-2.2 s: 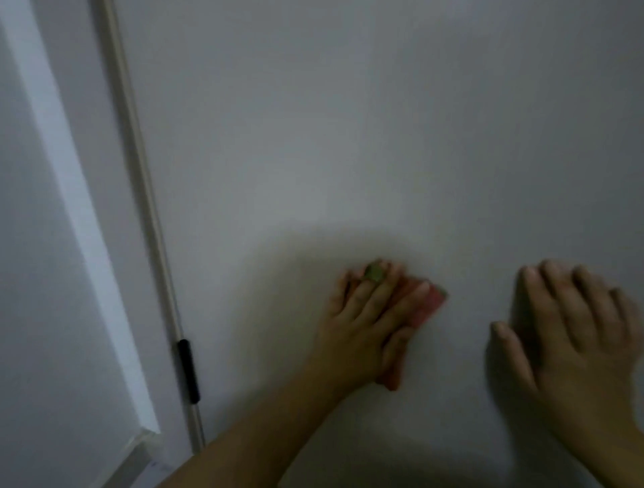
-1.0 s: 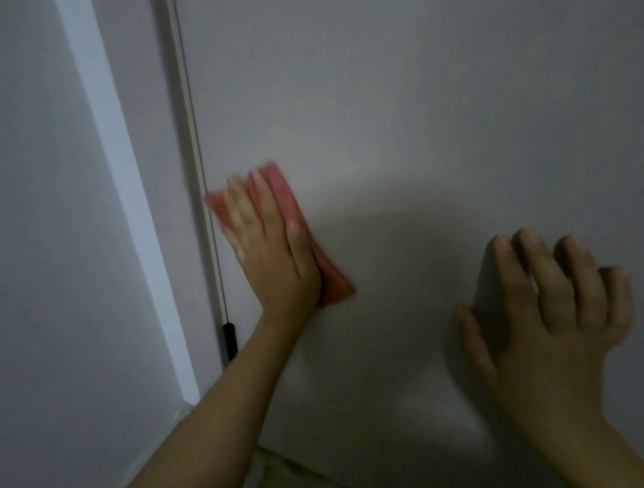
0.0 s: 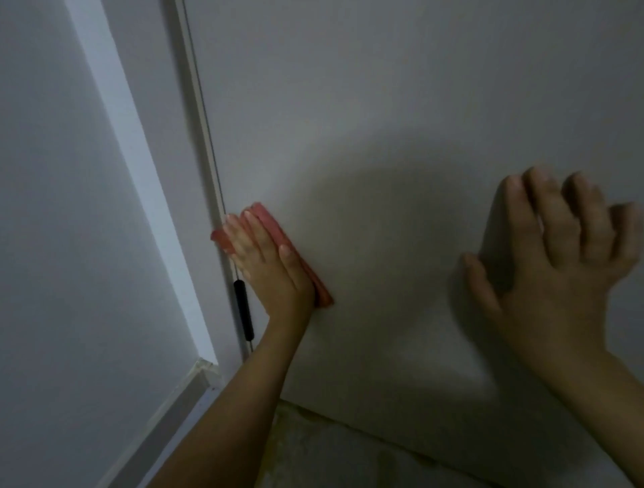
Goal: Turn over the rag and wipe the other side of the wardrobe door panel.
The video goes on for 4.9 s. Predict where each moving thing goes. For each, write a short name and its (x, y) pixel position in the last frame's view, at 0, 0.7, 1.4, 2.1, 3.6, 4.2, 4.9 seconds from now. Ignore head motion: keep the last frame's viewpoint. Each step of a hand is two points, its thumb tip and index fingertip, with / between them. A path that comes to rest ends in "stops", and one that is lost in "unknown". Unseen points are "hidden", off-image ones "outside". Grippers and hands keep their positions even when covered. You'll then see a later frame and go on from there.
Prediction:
pink cleaning rag: (272, 256) (365, 287) (318, 305) (304, 368) (349, 394) (338, 357) (324, 364)
left hand: (277, 238)/(242, 213) (362, 286)/(361, 252) (244, 313)/(213, 294) (248, 317)/(208, 303) (248, 320)/(205, 308) (247, 320)/(204, 310) (245, 320)/(203, 314)
right hand: (472, 250)/(522, 179) (381, 335)/(372, 290) (315, 332)/(283, 312) (302, 403)/(269, 380) (349, 427)/(316, 414) (332, 379)/(303, 361) (314, 390)/(282, 378)

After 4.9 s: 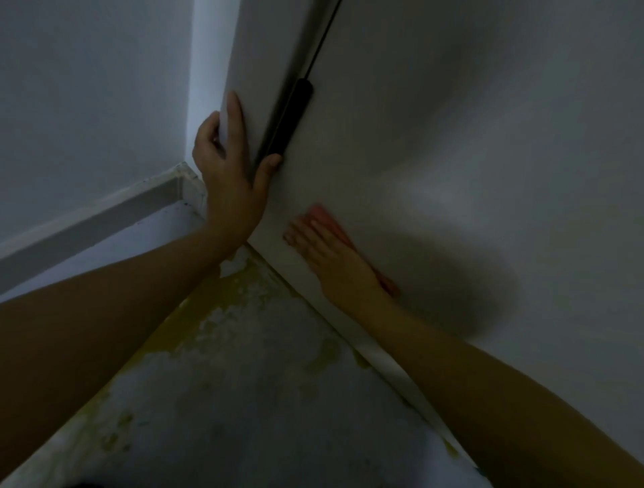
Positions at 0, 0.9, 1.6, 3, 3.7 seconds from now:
pink cleaning rag: (334, 246) (325, 267) (335, 302) (496, 344) (456, 360)
left hand: (276, 146)/(223, 103) (283, 207)/(231, 172) (335, 234)/(269, 190) (368, 259)/(306, 226) (362, 257)/(305, 222)
right hand: (309, 264)/(283, 235) (298, 288)/(276, 255) (321, 328)/(294, 304) (457, 346)/(456, 314) (438, 359)/(429, 331)

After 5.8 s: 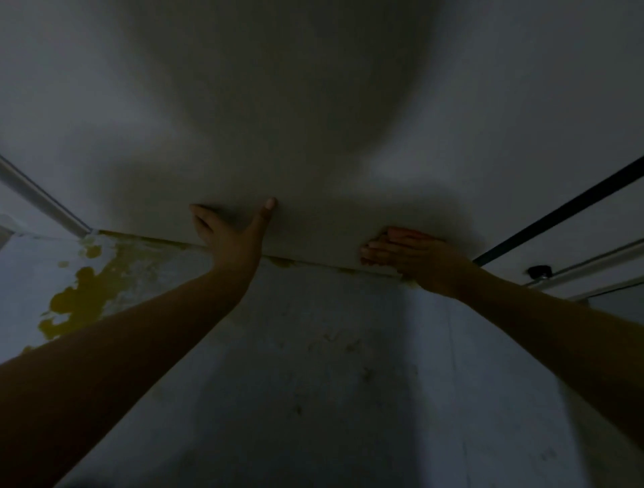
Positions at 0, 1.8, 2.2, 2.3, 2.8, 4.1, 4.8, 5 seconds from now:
pink cleaning rag: (404, 247) (372, 240) hidden hidden hidden (377, 212) (251, 270) hidden
left hand: (268, 202)/(193, 207) (279, 189)/(232, 195) (324, 203)/(254, 212) unknown
right hand: (395, 264)/(369, 246) (360, 257)/(334, 247) unknown

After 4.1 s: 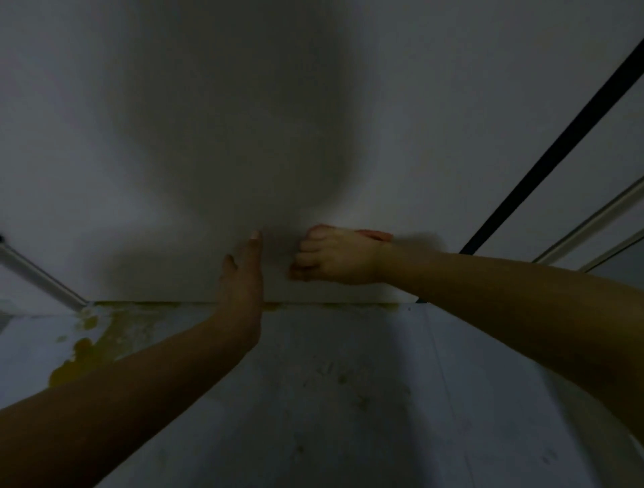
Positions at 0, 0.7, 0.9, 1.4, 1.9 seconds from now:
pink cleaning rag: (337, 248) (229, 307) outside hidden hidden
left hand: (254, 228)/(238, 241) (174, 277)/(203, 277) outside/(41, 230) unknown
right hand: (302, 264)/(300, 271) (195, 264)/(211, 252) outside/(17, 135) unknown

